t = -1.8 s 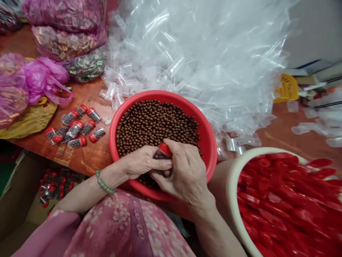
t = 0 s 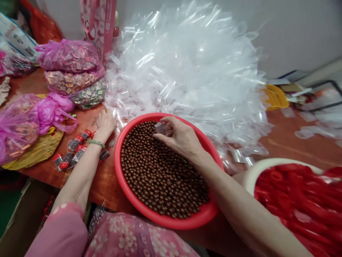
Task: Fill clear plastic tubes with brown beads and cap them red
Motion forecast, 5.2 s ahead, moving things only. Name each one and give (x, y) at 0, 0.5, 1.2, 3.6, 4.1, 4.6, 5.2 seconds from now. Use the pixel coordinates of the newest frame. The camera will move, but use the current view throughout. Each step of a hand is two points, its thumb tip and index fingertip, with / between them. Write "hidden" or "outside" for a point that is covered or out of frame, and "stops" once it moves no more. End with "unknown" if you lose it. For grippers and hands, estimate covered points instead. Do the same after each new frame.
clear plastic tube: (163, 128) (169, 160) (176, 174) (184, 182) (182, 180) (176, 178) (167, 176)
red plastic cap: hidden hidden hidden hidden hidden (341, 226) (189, 176)
left hand: (115, 118)/(110, 114) (120, 117)/(119, 117) (171, 178)/(184, 159) (191, 193)/(199, 178) (192, 196)/(198, 180) (191, 189)/(190, 179) (180, 188)/(172, 187)
right hand: (154, 134)/(158, 122) (158, 153)/(167, 156) (169, 164)/(167, 165) (289, 190)/(297, 194) (288, 190)/(290, 181) (307, 189)/(313, 165) (175, 190)/(170, 171)

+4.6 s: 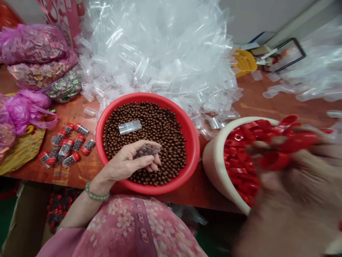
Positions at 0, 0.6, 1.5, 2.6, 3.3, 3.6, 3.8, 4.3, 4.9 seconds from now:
clear plastic tube: (148, 151) (140, 151) (129, 145) (117, 142) (124, 144) (128, 148) (130, 150) (129, 150) (127, 150)
red plastic cap: (275, 161) (158, 147) (149, 139) (130, 139) (137, 137) (134, 138) (133, 140) (132, 142) (128, 143)
left hand: (158, 157)/(160, 150) (149, 158)/(147, 160) (144, 147)/(139, 144) (134, 141)/(125, 142) (141, 143)/(139, 144) (147, 150)/(142, 153) (149, 153)/(141, 157) (150, 155)/(135, 162) (146, 153)/(135, 162)
right hand: (252, 138)/(258, 117) (147, 161)/(143, 146) (145, 147)/(136, 136) (136, 142)/(134, 137) (137, 140)/(140, 135) (136, 140)/(139, 136) (134, 143)/(136, 138) (134, 146)/(133, 142) (126, 163)/(123, 138)

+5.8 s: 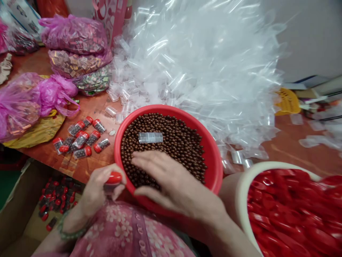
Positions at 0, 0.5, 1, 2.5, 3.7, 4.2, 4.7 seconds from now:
clear plastic tube: (145, 138) (145, 139) (158, 148) (162, 153) (159, 156) (162, 161) (164, 169)
clear plastic tube: (157, 137) (155, 142) (169, 155) (173, 156) (166, 155) stops
left hand: (106, 174)/(114, 190) (78, 171)/(78, 162) (168, 157)/(165, 143) (164, 164)/(167, 153) (170, 170)/(164, 157) (171, 174)/(170, 164) (177, 182)/(171, 172)
right hand: (139, 176)/(134, 156) (151, 146)/(149, 140) (162, 163)/(159, 153) (169, 161)/(166, 152) unknown

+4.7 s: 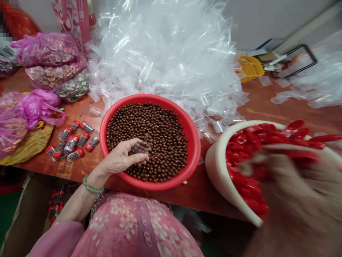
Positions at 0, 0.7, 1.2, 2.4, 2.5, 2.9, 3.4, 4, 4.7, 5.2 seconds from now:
clear plastic tube: (140, 149) (136, 151) (134, 145) (127, 142) (129, 142) (127, 143) (128, 144) (135, 146) (134, 150) (134, 152)
red plastic cap: (262, 170) (154, 145) (156, 138) (151, 136) (147, 138) (142, 140) (145, 142) (152, 133) (135, 142) (134, 146)
left hand: (152, 157)/(148, 152) (145, 161)/(144, 158) (147, 152)/(143, 148) (142, 145)/(136, 142) (143, 144)/(138, 141) (144, 143)/(141, 144) (141, 139)/(141, 142) (147, 148)/(145, 148) (151, 155)/(144, 157) (151, 157)/(140, 161)
right hand: (235, 150)/(240, 148) (139, 159)/(146, 154) (155, 133)/(145, 132) (152, 137)/(155, 133) (149, 138)/(152, 135) (142, 145)/(145, 139) (146, 148)/(143, 140) (148, 137)/(152, 128) (138, 147)/(130, 140) (137, 149)/(130, 146)

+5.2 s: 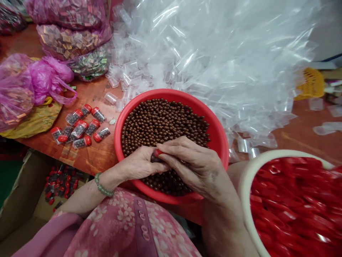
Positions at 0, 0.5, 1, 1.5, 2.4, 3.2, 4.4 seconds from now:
clear plastic tube: (156, 157) (157, 156) (156, 156) (156, 157) (158, 157) (159, 169) hidden
red plastic cap: (159, 152) (162, 148) (161, 151) (160, 152) (162, 152) (165, 161) hidden
left hand: (178, 170)/(160, 170) (184, 170)/(159, 169) (179, 170)/(164, 168) (173, 170)/(160, 170) (185, 174)/(166, 172) (164, 145)/(168, 170) unknown
right hand: (161, 156)/(155, 151) (166, 147)/(166, 142) (164, 152)/(162, 151) (161, 157)/(160, 155) (148, 166)/(159, 144) (151, 171)/(165, 151) (172, 147)/(170, 137)

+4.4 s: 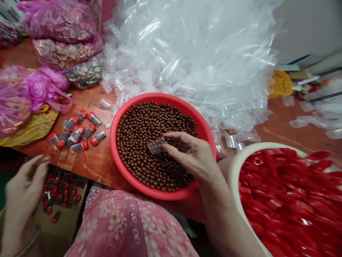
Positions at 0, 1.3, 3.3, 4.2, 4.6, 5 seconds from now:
clear plastic tube: (157, 146) (151, 140) (159, 134) (148, 133) (150, 135) (158, 138)
red plastic cap: hidden hidden hidden (170, 151) (170, 150) (189, 137)

